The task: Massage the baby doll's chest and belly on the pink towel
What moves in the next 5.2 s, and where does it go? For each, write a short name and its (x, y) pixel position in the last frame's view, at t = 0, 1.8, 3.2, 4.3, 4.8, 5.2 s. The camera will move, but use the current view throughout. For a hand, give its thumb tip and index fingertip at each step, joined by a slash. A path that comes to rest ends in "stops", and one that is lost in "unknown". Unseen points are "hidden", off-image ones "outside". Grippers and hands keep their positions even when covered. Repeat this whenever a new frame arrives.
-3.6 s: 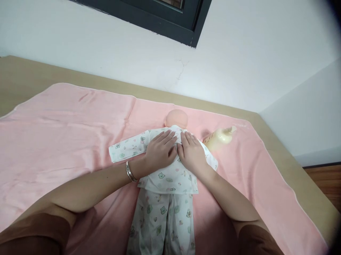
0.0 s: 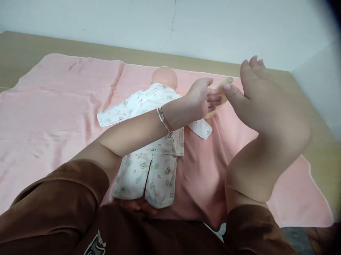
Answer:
left hand: (214, 75)/(224, 90) (58, 38)/(143, 75) (138, 88)/(151, 85) (156, 102)/(154, 91) (155, 103)/(154, 95) (154, 102)/(158, 93)
right hand: (239, 80)/(234, 106) (117, 184)/(88, 140) (155, 106)/(162, 91) (161, 102)/(170, 94) (159, 106)/(164, 96) (161, 104)/(165, 92)

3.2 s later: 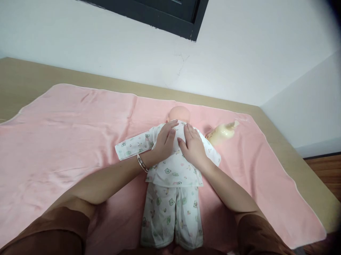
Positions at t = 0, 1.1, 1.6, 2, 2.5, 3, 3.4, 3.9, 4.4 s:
left hand: (174, 129)/(179, 124) (178, 136)/(174, 125) (179, 137)/(176, 129) (178, 136)/(180, 128) (177, 135)/(179, 127) (176, 135)/(177, 128) (176, 135)/(177, 126) (178, 136)/(178, 127) (178, 138)/(179, 126)

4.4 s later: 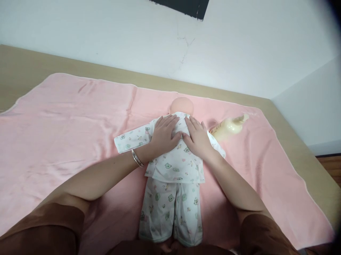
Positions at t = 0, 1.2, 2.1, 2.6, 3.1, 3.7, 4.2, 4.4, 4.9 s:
right hand: (184, 133)/(184, 119) (185, 135)/(185, 122) (184, 135)/(185, 122) (184, 136)/(184, 124) (183, 135)/(184, 121) (181, 134)/(184, 119) (180, 138)/(182, 124) (181, 135)/(183, 121) (179, 140)/(177, 126)

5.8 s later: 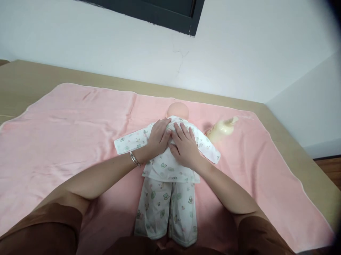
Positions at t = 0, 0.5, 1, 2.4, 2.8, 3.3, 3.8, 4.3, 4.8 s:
left hand: (169, 130)/(172, 121) (177, 133)/(178, 123) (212, 109)/(228, 120) (167, 130)/(183, 132) (175, 133)/(180, 122) (171, 134)/(177, 128) (171, 134)/(177, 128) (171, 134)/(176, 127) (170, 133)/(174, 124)
right hand: (171, 144)/(169, 130) (195, 190)/(181, 163) (245, 124)/(241, 110) (155, 181)/(145, 159) (173, 141)/(167, 126) (178, 136)/(179, 125) (187, 133)/(185, 126) (190, 126)/(186, 125) (175, 139)/(177, 126)

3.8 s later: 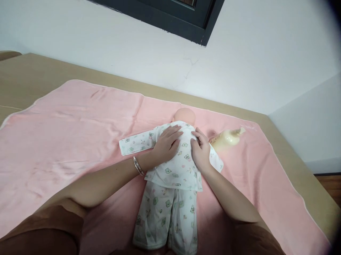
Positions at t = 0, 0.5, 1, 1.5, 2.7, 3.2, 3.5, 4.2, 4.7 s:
left hand: (177, 139)/(184, 134) (177, 140)/(183, 133) (177, 139)/(181, 130) (178, 139)/(180, 128) (180, 142)/(180, 129) (179, 141)/(180, 129) (179, 141)/(180, 129) (180, 142)/(182, 133) (179, 142)/(181, 131)
right hand: (193, 139)/(191, 132) (196, 133)/(191, 131) (181, 145)/(183, 132) (186, 138)/(189, 127) (184, 141)/(189, 129) (186, 138)/(190, 126) (186, 138)/(189, 126) (185, 141)/(188, 129) (184, 140)/(191, 128)

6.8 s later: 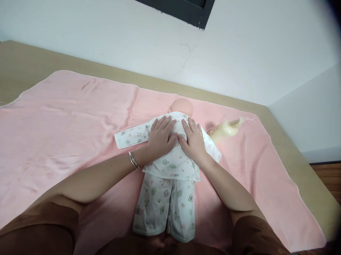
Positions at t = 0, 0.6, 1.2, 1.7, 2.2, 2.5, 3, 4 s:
left hand: (174, 133)/(176, 122) (176, 137)/(180, 128) (175, 137)/(179, 129) (175, 135)/(177, 122) (174, 135)/(177, 123) (174, 133)/(171, 115) unknown

